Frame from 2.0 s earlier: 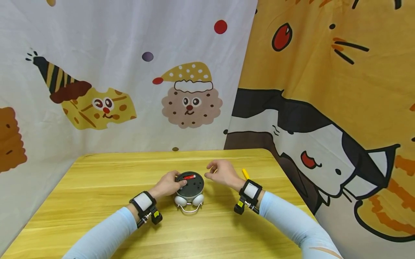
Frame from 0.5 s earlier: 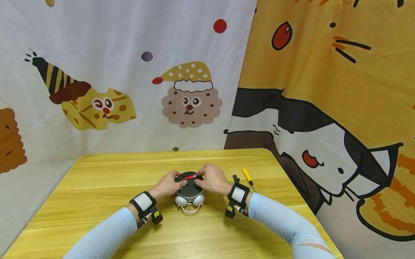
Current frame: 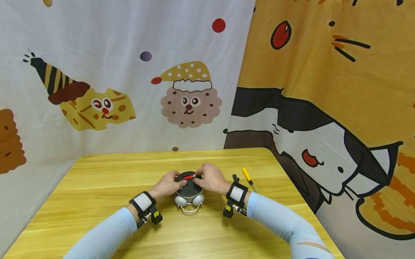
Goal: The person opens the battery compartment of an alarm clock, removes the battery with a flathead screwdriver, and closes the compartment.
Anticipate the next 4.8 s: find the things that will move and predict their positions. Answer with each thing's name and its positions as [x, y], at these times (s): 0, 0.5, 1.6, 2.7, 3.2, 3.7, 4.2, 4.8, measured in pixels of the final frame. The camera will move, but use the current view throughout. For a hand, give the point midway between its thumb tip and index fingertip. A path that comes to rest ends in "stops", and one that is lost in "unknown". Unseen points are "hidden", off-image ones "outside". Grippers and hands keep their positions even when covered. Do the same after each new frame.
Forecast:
red battery: [189, 177] [188, 176] [188, 176] [194, 172] [206, 168] [217, 169] [220, 171] [225, 175]
right hand: [196, 180] [193, 175] [190, 176] [198, 172] [210, 169] [220, 169] [223, 172] [228, 176]

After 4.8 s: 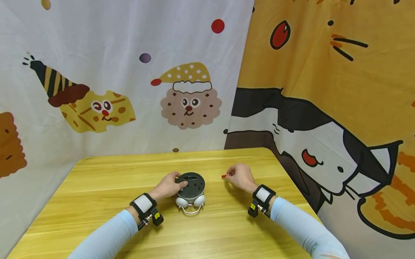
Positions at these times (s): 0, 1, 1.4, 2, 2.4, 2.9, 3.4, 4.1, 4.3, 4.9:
right hand: [229, 177] [230, 186] [230, 186] [232, 179] [236, 175] [240, 178] [240, 180] [240, 181] [239, 181] [236, 178]

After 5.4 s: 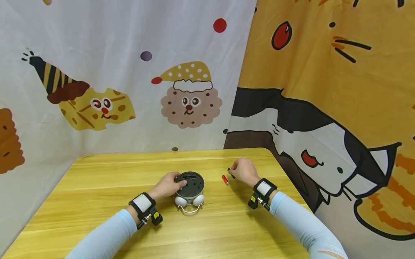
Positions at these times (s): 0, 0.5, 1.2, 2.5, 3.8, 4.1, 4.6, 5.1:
black battery cover: [231, 173] [225, 171] [218, 168] [195, 173] [187, 174] stops
right hand: [233, 173] [226, 171] [220, 168] [199, 173] [189, 175] stops

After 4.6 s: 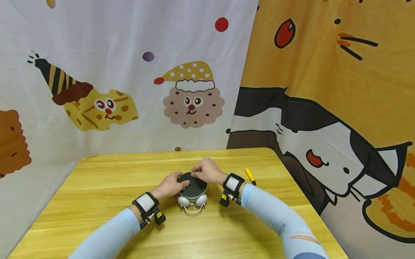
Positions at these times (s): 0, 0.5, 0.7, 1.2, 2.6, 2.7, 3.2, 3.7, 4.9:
left hand: [189, 182] [189, 182] [189, 182] [189, 182] [188, 179] [188, 180] [195, 185] [195, 194] [188, 198]
right hand: [192, 175] [192, 175] [192, 175] [192, 176] [197, 184] [199, 184] [201, 185] [200, 190] [199, 198]

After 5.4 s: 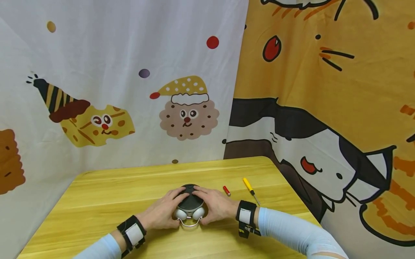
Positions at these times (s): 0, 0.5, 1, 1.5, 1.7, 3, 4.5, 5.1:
white twin-bell alarm clock: [190, 202] [189, 201] [188, 201] [188, 202] [188, 202] [190, 195] stops
left hand: [185, 208] [185, 207] [185, 204] [187, 203] [187, 203] [184, 190] stops
right hand: [197, 208] [198, 207] [198, 206] [198, 205] [198, 205] [200, 190] [197, 188] [197, 187]

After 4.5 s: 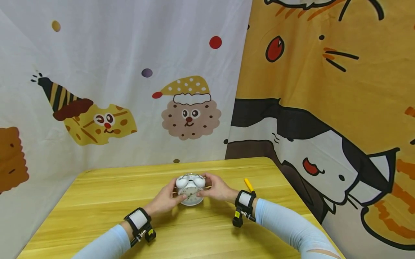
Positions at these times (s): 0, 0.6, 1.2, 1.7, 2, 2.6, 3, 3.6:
white twin-bell alarm clock: [191, 190] [190, 191] [191, 192] [190, 194] [190, 195] [190, 197] stops
left hand: [187, 189] [186, 189] [185, 190] [186, 193] [186, 194] [185, 194] [185, 196] [184, 199]

